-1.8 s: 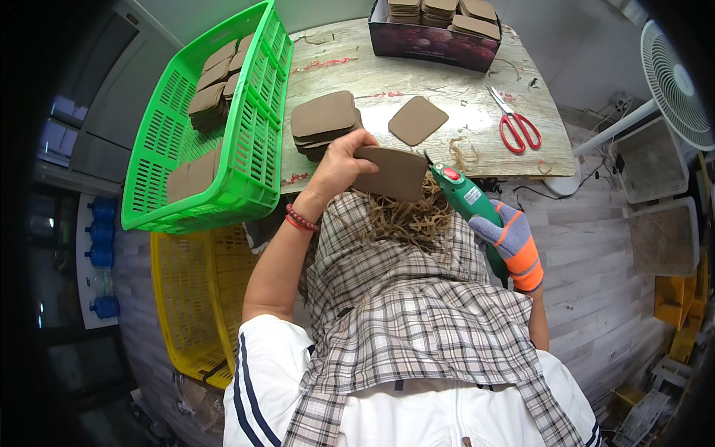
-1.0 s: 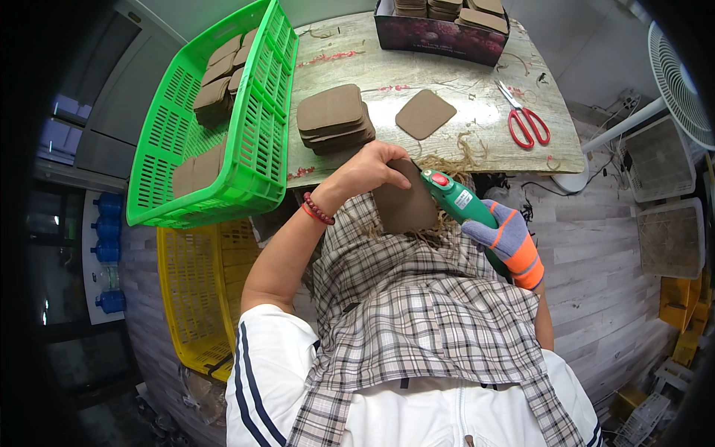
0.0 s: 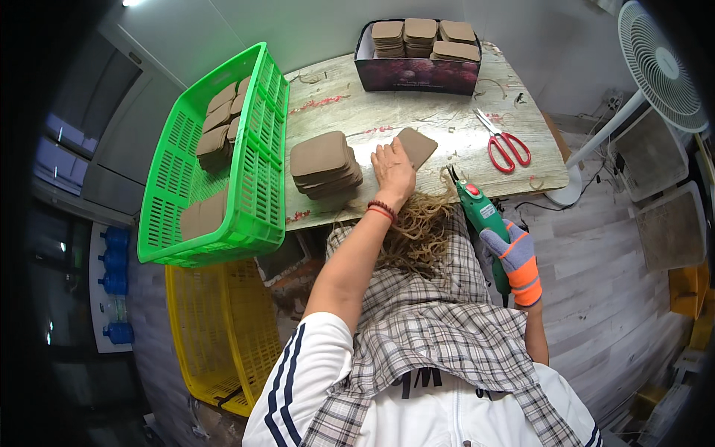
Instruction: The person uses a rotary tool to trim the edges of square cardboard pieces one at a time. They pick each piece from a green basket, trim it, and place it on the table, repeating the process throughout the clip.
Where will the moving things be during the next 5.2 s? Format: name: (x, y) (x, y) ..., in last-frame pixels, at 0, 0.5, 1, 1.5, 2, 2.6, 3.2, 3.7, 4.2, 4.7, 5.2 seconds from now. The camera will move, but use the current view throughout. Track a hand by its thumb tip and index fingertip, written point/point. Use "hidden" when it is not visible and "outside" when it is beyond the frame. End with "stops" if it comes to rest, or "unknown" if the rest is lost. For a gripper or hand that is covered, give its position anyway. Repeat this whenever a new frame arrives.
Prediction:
green electric cutter: (483, 212) (484, 206) (476, 205) (492, 196) (480, 212) (473, 216) (465, 225) (457, 229) (466, 224) (457, 226) (439, 214)
brown square piece: (411, 149) (408, 145) (413, 137) (438, 172) (407, 170) (404, 202) (389, 195) (400, 222) (385, 205) (379, 211) (330, 181)
left hand: (407, 163)/(393, 136) (405, 154)/(398, 147) (413, 150)/(408, 141) (432, 182)/(428, 170) (393, 175)/(394, 162) (393, 200)/(397, 186) (380, 183)/(381, 171) (404, 212)/(414, 177) (377, 192)/(376, 172) (374, 195)/(370, 182) (320, 179)/(312, 171)
right hand: (483, 233)/(487, 230) (482, 225)/(484, 225) (472, 227)/(477, 225) (488, 215)/(491, 213) (483, 233)/(486, 230) (475, 237)/(477, 228) (469, 247)/(471, 240) (460, 252)/(464, 241) (467, 245)/(470, 236) (459, 247)/(462, 237) (440, 236)/(447, 224)

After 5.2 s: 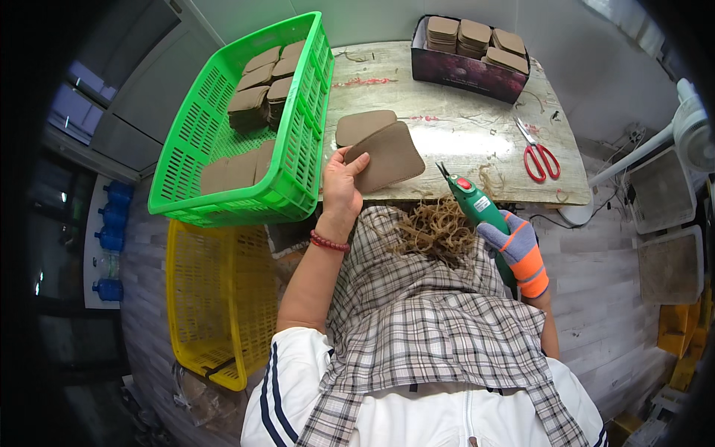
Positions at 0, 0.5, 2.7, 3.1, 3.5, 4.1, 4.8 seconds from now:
green electric cutter: (479, 208) (480, 198) (491, 171) (489, 159) (492, 164) (519, 164) (518, 171)
brown square piece: (384, 156) (366, 130) hidden hidden hidden hidden hidden
thick stack of brown squares: (360, 133) (360, 133) (447, 147) (445, 147) (447, 154) (162, 143) (187, 191)
left hand: (367, 154)/(358, 145) (352, 122)/(342, 109) (442, 165)/(434, 118) (442, 165)/(432, 124) (441, 159)/(440, 141) (164, 137)/(170, 133) (186, 185)/(189, 187)
right hand: (480, 228)/(483, 219) (479, 215)/(488, 208) (484, 175)/(493, 179) (484, 168)/(491, 172) (491, 169)/(498, 177) (524, 169)/(524, 178) (527, 175)/(529, 186)

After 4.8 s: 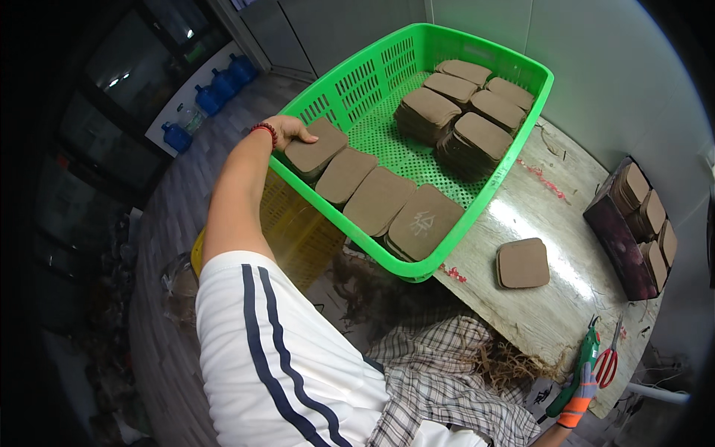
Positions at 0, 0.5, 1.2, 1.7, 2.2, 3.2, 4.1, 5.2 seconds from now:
green electric cutter: (588, 355) (586, 357) (584, 349) (584, 346) (576, 340) (582, 335) (580, 337) (581, 342)
thick stack of brown squares: (315, 148) (315, 163) (327, 162) (327, 162) (327, 162) (327, 162) hidden hidden
thin stack of brown squares: (522, 264) (522, 264) (522, 264) (523, 264) (537, 289) (312, 137) (343, 170) (343, 170)
left hand: (316, 138)/(319, 141) (311, 153)/(304, 159) (539, 262)/(539, 240) (515, 267)/(514, 233) (519, 276)/(530, 270) (310, 118)/(313, 119) (343, 113)/(332, 112) (420, 106)/(402, 116)
right hand: (590, 365)/(584, 372) (590, 370)/(582, 374) (583, 358)/(578, 365) (580, 351)/(577, 355) (571, 342)/(570, 347) (583, 342)/(579, 350) (582, 345)/(578, 353) (581, 351)/(577, 357)

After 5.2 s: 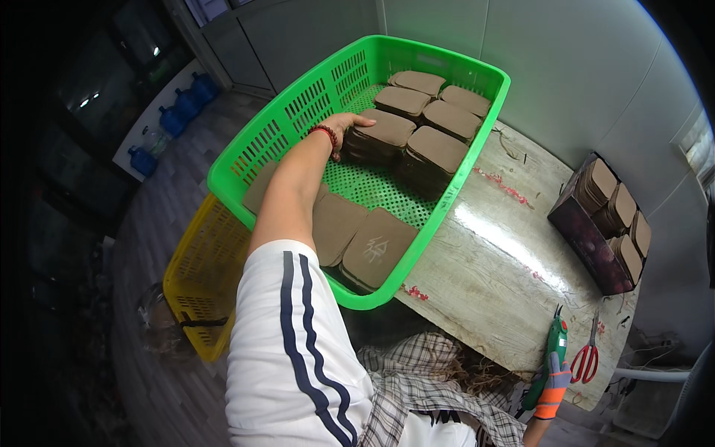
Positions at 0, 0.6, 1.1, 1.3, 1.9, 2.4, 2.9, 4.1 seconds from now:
stack of rough-edged brown squares: (380, 136) (352, 131) (589, 257) (543, 279) (549, 276) stops
stack of rough-edged brown squares: (431, 160) (431, 160) (431, 160) (431, 160) (431, 160) (432, 155) (428, 149) (521, 304)
left hand: (372, 122)/(356, 133) (345, 110)/(340, 116) (577, 223)/(572, 216) (542, 260)/(536, 255) (473, 77)/(461, 83) (433, 128)/(428, 140) (430, 136)/(426, 145) (523, 303)/(519, 298)
right hand: (557, 353)/(554, 360) (555, 350)/(553, 357) (553, 345)/(550, 350) (550, 341)/(547, 344) (556, 345)/(552, 351) (554, 353)/(553, 358) (554, 351)/(552, 357) (555, 337)/(551, 340)

